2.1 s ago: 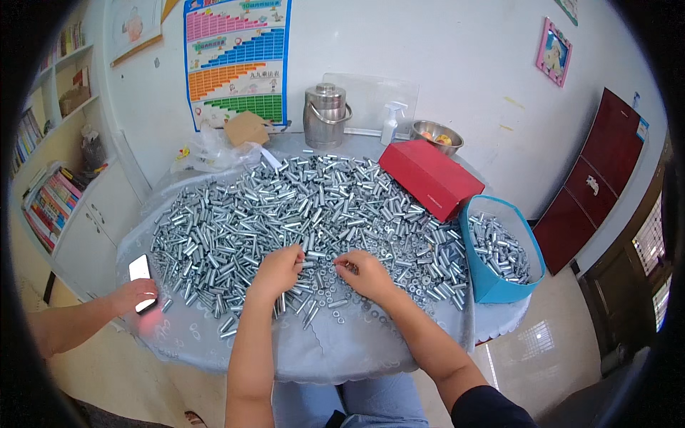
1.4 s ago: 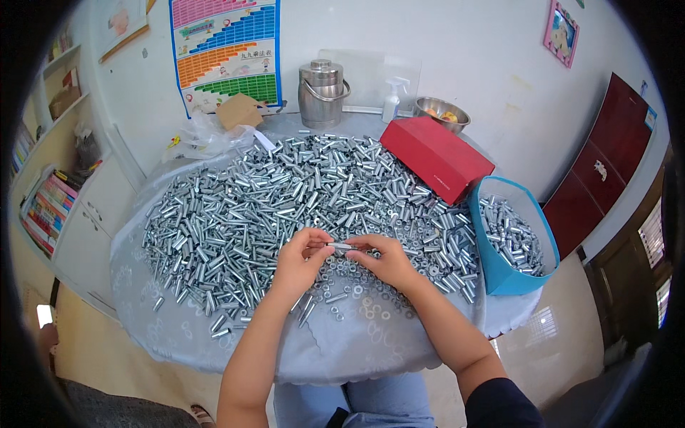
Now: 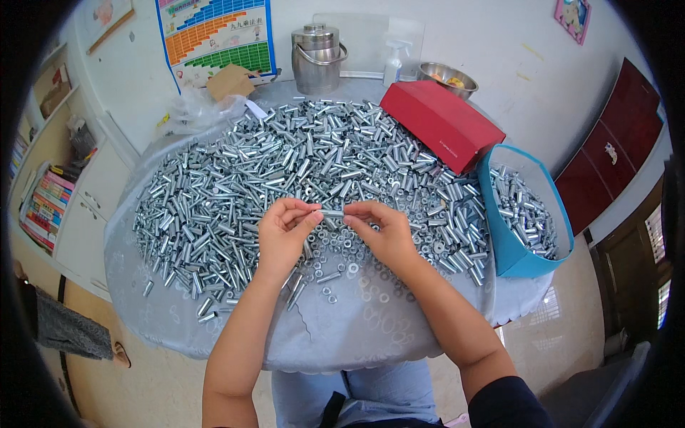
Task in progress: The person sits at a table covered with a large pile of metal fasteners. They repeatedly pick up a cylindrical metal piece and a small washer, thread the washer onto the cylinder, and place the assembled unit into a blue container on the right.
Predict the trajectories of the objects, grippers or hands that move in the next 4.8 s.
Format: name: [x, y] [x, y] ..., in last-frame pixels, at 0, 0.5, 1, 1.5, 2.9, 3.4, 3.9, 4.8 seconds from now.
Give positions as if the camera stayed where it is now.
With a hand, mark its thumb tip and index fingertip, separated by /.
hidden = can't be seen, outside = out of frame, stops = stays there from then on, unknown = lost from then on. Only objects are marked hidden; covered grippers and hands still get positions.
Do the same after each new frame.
silver sleeve anchor bolt: [331, 213] [337, 212] [338, 214] [317, 204] [330, 215] [333, 216] [339, 221] [339, 219]
left hand: [317, 216]/[308, 207] [319, 213]/[322, 206] [327, 215]/[334, 216] [310, 201]/[319, 219] [322, 212]/[325, 228] [325, 213]/[328, 230] [329, 218]/[331, 235] [328, 218]/[331, 234]
right hand: [349, 220]/[348, 206] [357, 209]/[353, 205] [351, 213]/[348, 210] [360, 235]/[360, 227] [363, 217]/[359, 209] [356, 222]/[351, 209] stops

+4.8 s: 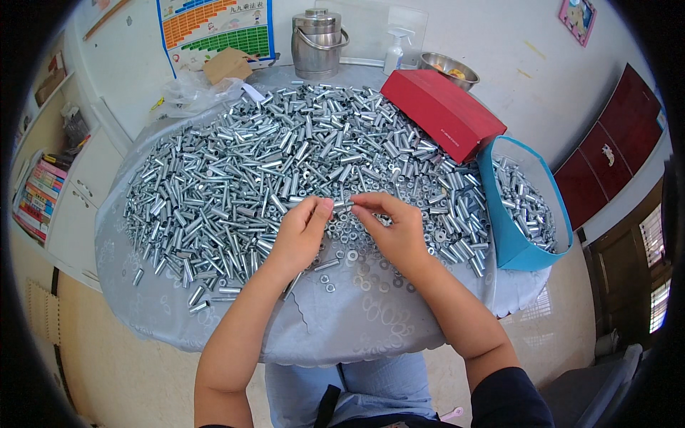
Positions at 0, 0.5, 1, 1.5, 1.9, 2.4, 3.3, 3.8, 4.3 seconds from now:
silver sleeve anchor bolt: [338, 204] [339, 205] [339, 204] [338, 204] [341, 207] [335, 209] [319, 203] [316, 200] [325, 207]
small metal washer: [352, 202] [353, 202] [354, 202] [353, 202] [353, 203] [347, 207] [332, 202] [328, 200] [337, 207]
left hand: [327, 202]/[329, 220] [328, 204]/[330, 221] [329, 202]/[330, 220] [328, 202]/[330, 221] [331, 204]/[332, 225] [322, 194]/[323, 228] [311, 188]/[298, 219] [307, 186]/[293, 218] [316, 192]/[303, 220]
right hand: [359, 210]/[355, 197] [362, 210]/[360, 196] [358, 210]/[359, 197] [360, 212]/[358, 200] [358, 215]/[356, 192] [355, 219]/[355, 194] [356, 226]/[352, 207] [359, 230]/[351, 223] [357, 212]/[357, 201]

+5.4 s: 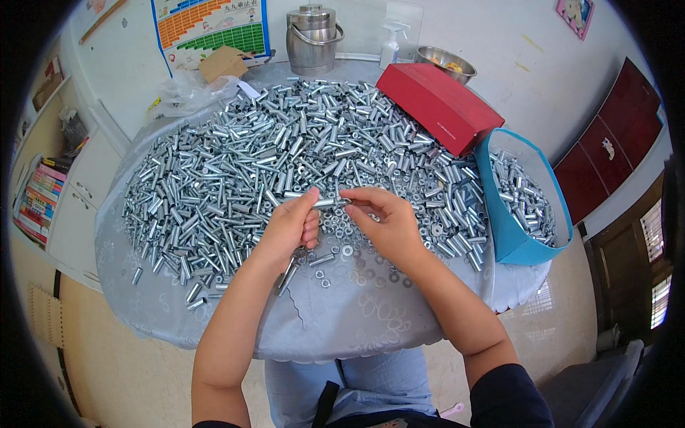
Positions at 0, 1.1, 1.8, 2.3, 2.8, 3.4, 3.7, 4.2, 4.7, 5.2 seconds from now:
right hand: [350, 210]/[345, 192] [350, 212]/[346, 193] [349, 211]/[347, 192] [349, 210]/[347, 194] [353, 204]/[352, 205] [356, 198]/[352, 221] [344, 220]/[348, 202] [347, 217]/[348, 194] [347, 214]/[349, 198] [350, 211]/[353, 204]

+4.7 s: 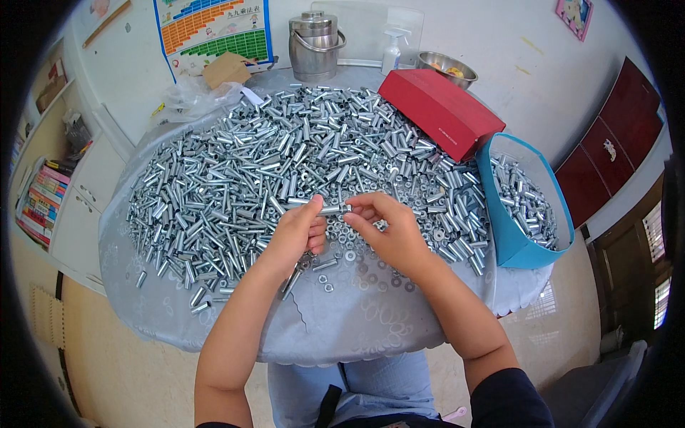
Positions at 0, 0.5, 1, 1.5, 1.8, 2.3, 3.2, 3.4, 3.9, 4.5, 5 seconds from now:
silver sleeve anchor bolt: [330, 210] [329, 210] [329, 211] [332, 215] [337, 220] [342, 225] [344, 226] [345, 226] [348, 229] [344, 226] [343, 223]
small metal washer: [341, 209] [341, 210] [341, 211] [344, 215] hidden hidden hidden hidden hidden hidden [354, 223]
small hex nut: [348, 209] [347, 209] [347, 210] [349, 216] [354, 223] [358, 229] [359, 228] [361, 229] hidden hidden [359, 224]
right hand: [350, 220]/[352, 204] [353, 217]/[356, 210] [351, 217]/[354, 204] [345, 227]/[349, 214] [346, 234]/[352, 219] [342, 241]/[354, 229] [345, 239]/[358, 228] [348, 240]/[361, 230] [347, 244]/[367, 237] [349, 239]/[360, 232] [344, 234]/[356, 227]

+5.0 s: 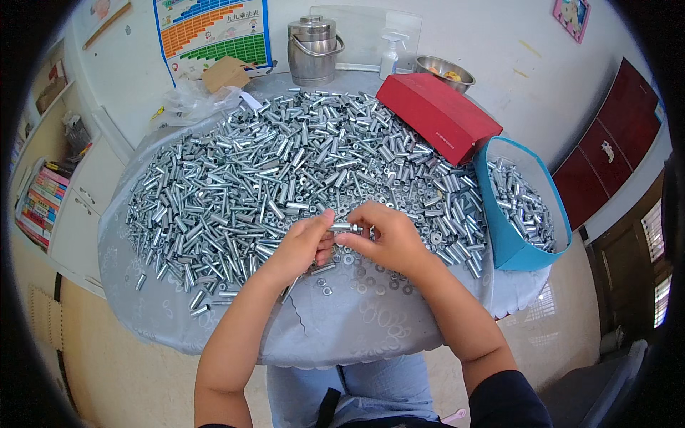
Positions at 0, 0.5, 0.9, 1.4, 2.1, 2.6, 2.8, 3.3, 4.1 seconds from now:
silver sleeve anchor bolt: [341, 227] [340, 226] [333, 226] [402, 160] hidden hidden hidden hidden hidden
left hand: [331, 210]/[326, 239] [325, 211]/[326, 239] [323, 215]/[319, 240] [302, 197]/[317, 231] [314, 200]/[317, 232] [333, 214]/[337, 233] [333, 212]/[339, 230] [333, 211]/[337, 231] [315, 200]/[328, 224]
right hand: [343, 237]/[355, 230] [343, 234]/[357, 236] [341, 227]/[351, 244] [428, 163]/[413, 185] [406, 171]/[403, 175] [367, 151]/[362, 141] [356, 149]/[348, 137] [364, 148]/[368, 143] [442, 181]/[436, 185]

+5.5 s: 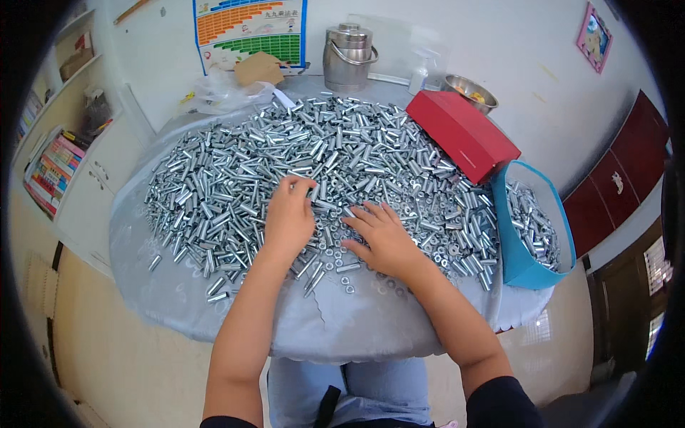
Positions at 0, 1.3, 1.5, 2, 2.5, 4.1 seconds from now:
silver threaded bolt: hidden [329, 204] [342, 209] [352, 206] [356, 205] [349, 211]
left hand: [303, 201]/[312, 186] [325, 210]/[320, 200] [336, 197]/[335, 192] [340, 198]/[339, 192] [343, 200]/[340, 195] [348, 206]/[351, 210]
right hand: [349, 244]/[349, 221] [368, 216]/[367, 205] [381, 207]/[373, 204] [384, 204]/[377, 203] [385, 204]/[379, 204] [379, 208]/[373, 209]

